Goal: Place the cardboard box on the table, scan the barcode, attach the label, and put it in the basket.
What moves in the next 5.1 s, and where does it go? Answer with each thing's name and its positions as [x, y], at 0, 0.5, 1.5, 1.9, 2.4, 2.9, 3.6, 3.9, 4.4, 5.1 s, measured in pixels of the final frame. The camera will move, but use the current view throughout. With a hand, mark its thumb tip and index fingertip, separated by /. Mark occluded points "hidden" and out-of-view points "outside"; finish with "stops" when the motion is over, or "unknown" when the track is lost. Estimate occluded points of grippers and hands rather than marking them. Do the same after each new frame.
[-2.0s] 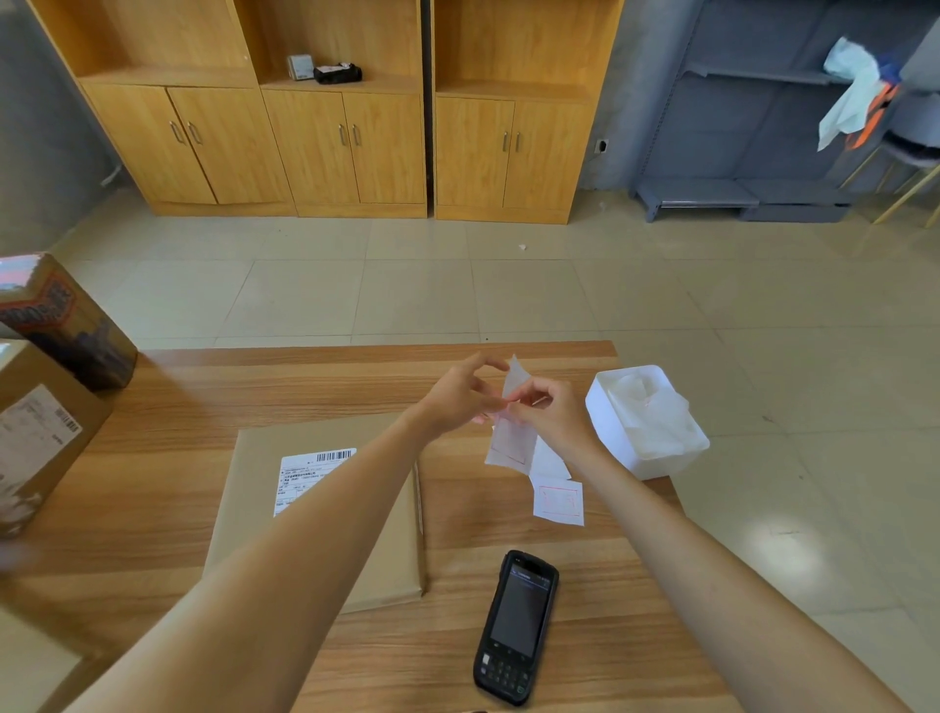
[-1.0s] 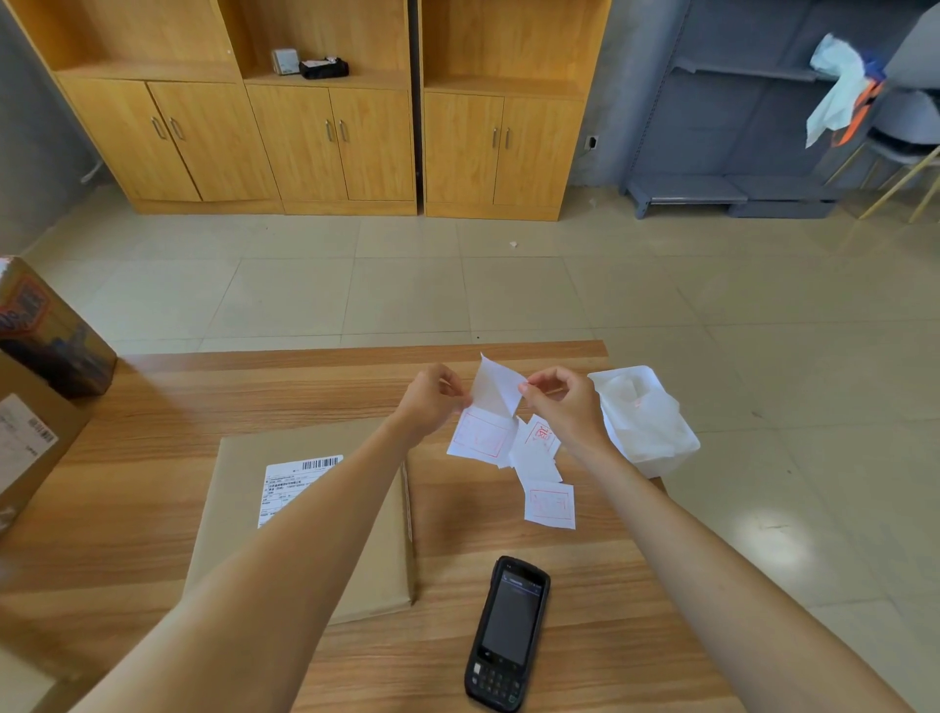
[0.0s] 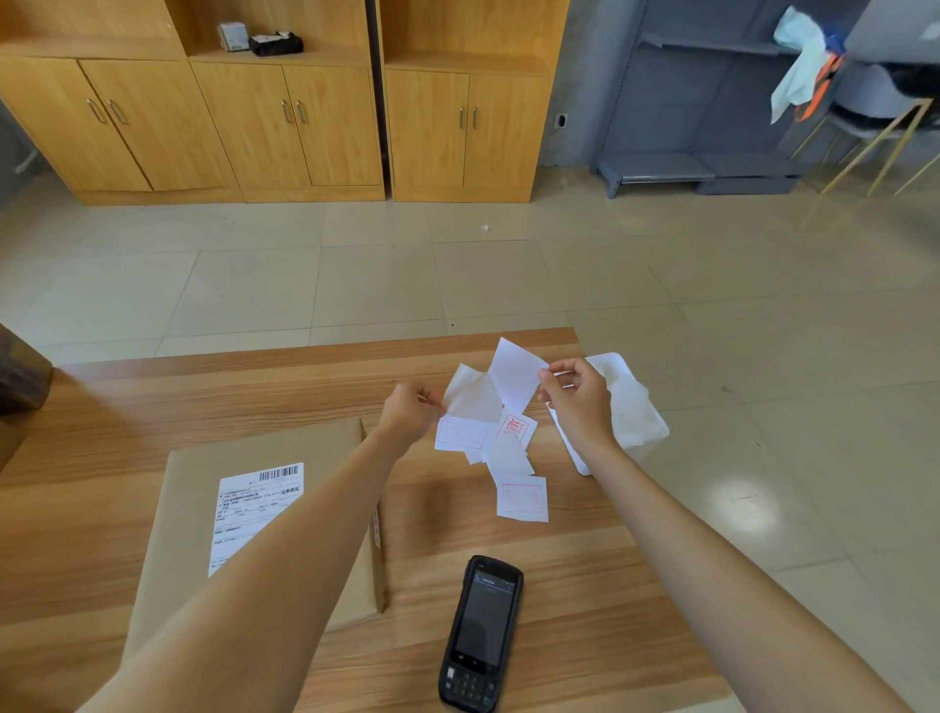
white sticker label with red writing: [515, 373] [542, 377] [467, 351] [394, 356] [265, 337] [230, 346] [250, 407] [296, 500] [328, 570] [329, 572]
white label backing strip: [468, 415] [489, 433] [449, 435] stops
left hand: [434, 416]/[438, 409] [449, 435]/[459, 428] [453, 340]/[458, 349] [353, 360]/[365, 361] [206, 342]/[216, 340] [163, 358]/[173, 353] [202, 419]/[194, 415] [258, 511]/[257, 509] [292, 574]/[294, 575] [302, 577]/[287, 576]
right hand: [545, 370]/[548, 373] [574, 370]/[576, 375] [473, 370]/[477, 372] [368, 390]/[377, 394] [313, 343]/[316, 325] [299, 349]/[294, 331] [307, 405]/[298, 391] [338, 492]/[330, 479] [355, 569]/[356, 550] [348, 567]/[363, 535]

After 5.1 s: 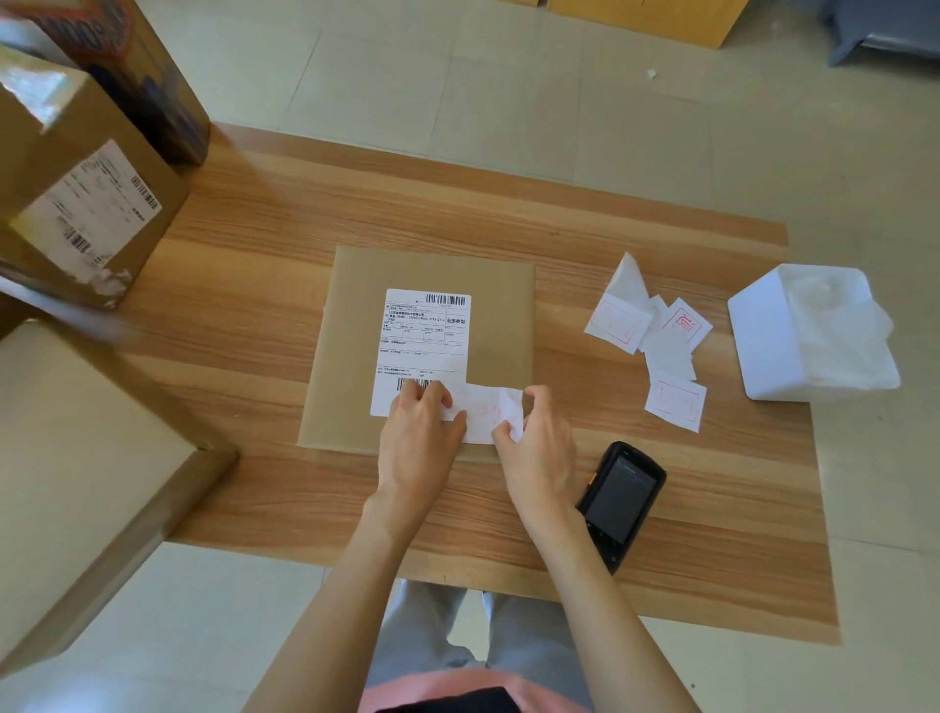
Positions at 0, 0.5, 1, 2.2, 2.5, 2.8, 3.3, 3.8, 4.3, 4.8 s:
flat cardboard box with shipping label: [421, 353] [421, 353] [421, 353] [421, 353] [428, 353] [428, 353] [411, 313] [342, 370] outside outside
white sticker label with red writing: [486, 413] [493, 415] [493, 414] [486, 413] [491, 414] [490, 414] [491, 383] [487, 422] [254, 657] outside
left hand: [459, 410]/[443, 404] [470, 430]/[473, 400] [470, 441]/[475, 404] [427, 429]/[410, 381] [383, 371]/[316, 330] [370, 362]/[338, 349] [339, 338]/[295, 313] [246, 461]/[165, 436] outside outside
right hand: [507, 415]/[524, 389] [516, 401]/[519, 410] [520, 410]/[531, 407] [516, 429]/[523, 385] [511, 380]/[541, 365] [489, 381]/[518, 367] [483, 351]/[515, 312] [455, 388]/[470, 317] [189, 649]/[170, 518] outside

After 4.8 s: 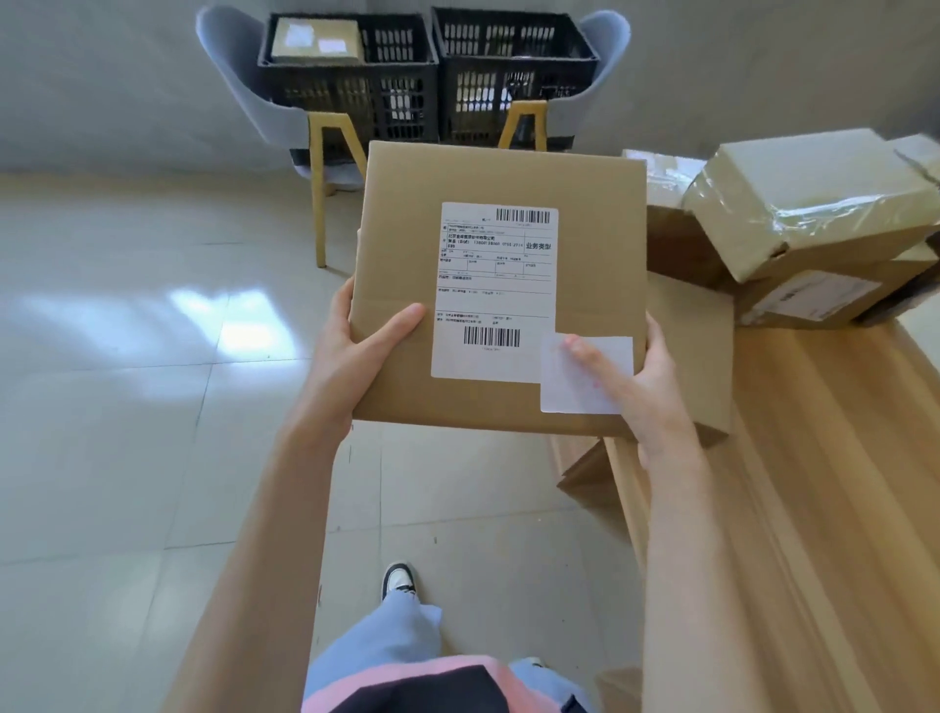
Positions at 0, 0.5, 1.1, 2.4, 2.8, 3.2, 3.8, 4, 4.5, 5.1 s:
flat cardboard box with shipping label: [501, 288] [368, 167] [380, 29] outside outside outside [484, 49] [482, 54] [479, 64] [482, 44]
white sticker label with red writing: [585, 375] [433, 226] [432, 71] outside outside [531, 9] [510, 67] [508, 71] [503, 82] [503, 63]
left hand: [419, 304]/[383, 275] [298, 174]/[271, 161] [328, 26]/[299, 22] outside outside outside [466, 47]/[447, 60] [464, 52]/[443, 61] [459, 70]/[441, 62] [467, 49]/[455, 40]
right hand: [560, 343]/[613, 297] [416, 203]/[460, 177] [415, 57]/[454, 48] outside outside outside [502, 53]/[517, 57] [500, 59]/[514, 63] [496, 71]/[511, 76] [496, 54]/[511, 47]

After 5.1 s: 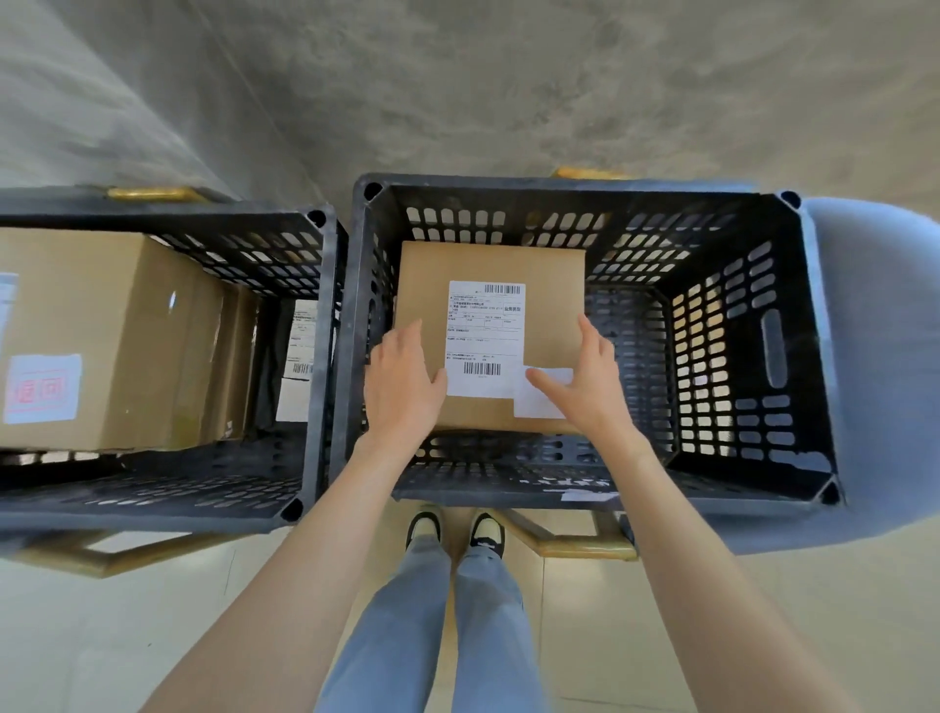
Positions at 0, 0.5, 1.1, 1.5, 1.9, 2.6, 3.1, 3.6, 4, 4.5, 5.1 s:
flat cardboard box with shipping label: [489, 337] [457, 347] [457, 347] [457, 347] hidden hidden hidden hidden hidden hidden hidden
left hand: [441, 364]/[413, 314] [479, 386]/[460, 292] outside/[684, 619] outside unknown
right hand: [528, 369]/[584, 314] [589, 382]/[663, 295] outside outside unknown

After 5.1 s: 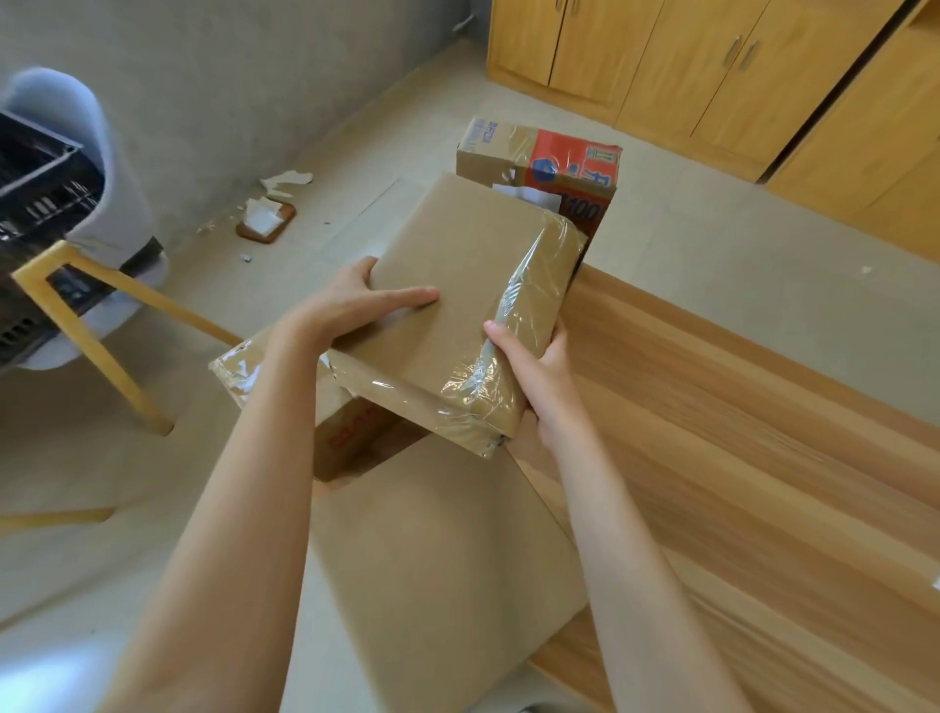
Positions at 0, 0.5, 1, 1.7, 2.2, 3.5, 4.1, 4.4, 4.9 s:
cardboard box with clear tape along one edge: [458, 309] [631, 294] [919, 544] [848, 643] [929, 618] [782, 600] [770, 594] [805, 584] [817, 591]
left hand: [439, 290]/[409, 276] [608, 315]/[556, 255] [888, 636]/[841, 514] [827, 555]/[834, 586] outside/[904, 518] [807, 625]/[688, 545] [760, 634]/[698, 586] [807, 555]/[745, 510] [815, 535]/[754, 459]
right hand: [481, 325]/[538, 307] [658, 375]/[720, 319] outside outside/[939, 659] outside [869, 602]/[908, 568] [852, 583]/[878, 509] [899, 630]/outside [912, 646]/outside

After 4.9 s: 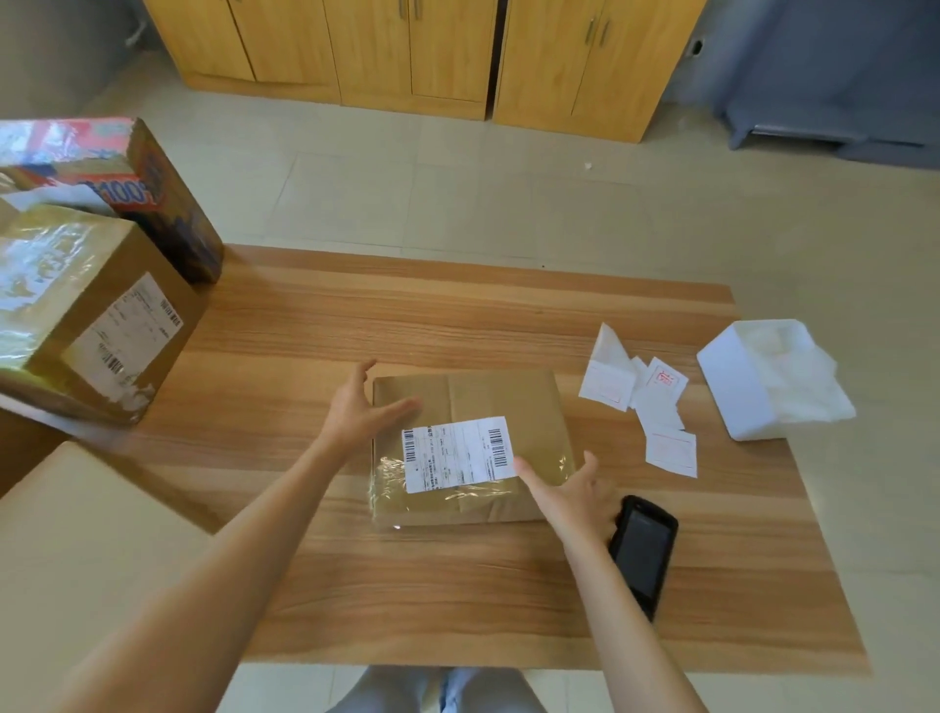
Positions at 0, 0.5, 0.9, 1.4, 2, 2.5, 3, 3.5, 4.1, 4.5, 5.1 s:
cardboard box with clear tape along one edge: [470, 447] [473, 446] [480, 456] [471, 453] [466, 421] [469, 423] [463, 421] [467, 412] [467, 410] [464, 421] [467, 420]
black handheld barcode scanner: [642, 553] [642, 553] [642, 553] [642, 553] [642, 553] [641, 578] [585, 520] [464, 553] [455, 558] [565, 514] [584, 552]
left hand: [421, 405]/[377, 363] [418, 454]/[377, 427] [430, 405]/[426, 363] [467, 480]/[408, 438] [448, 441]/[409, 403] [466, 477]/[411, 427] [456, 482]/[416, 439] [447, 486]/[403, 442] [450, 487]/[400, 438] [461, 480]/[403, 441] [460, 478]/[405, 441]
right hand: [514, 455]/[589, 449] [501, 427]/[572, 407] [489, 492]/[575, 507] [489, 466]/[540, 429] [562, 476]/[597, 461] [591, 558]/[649, 576] [555, 474]/[544, 464] [445, 545]/[456, 516] [436, 560]/[460, 515] [534, 511]/[561, 482] [545, 566]/[589, 536]

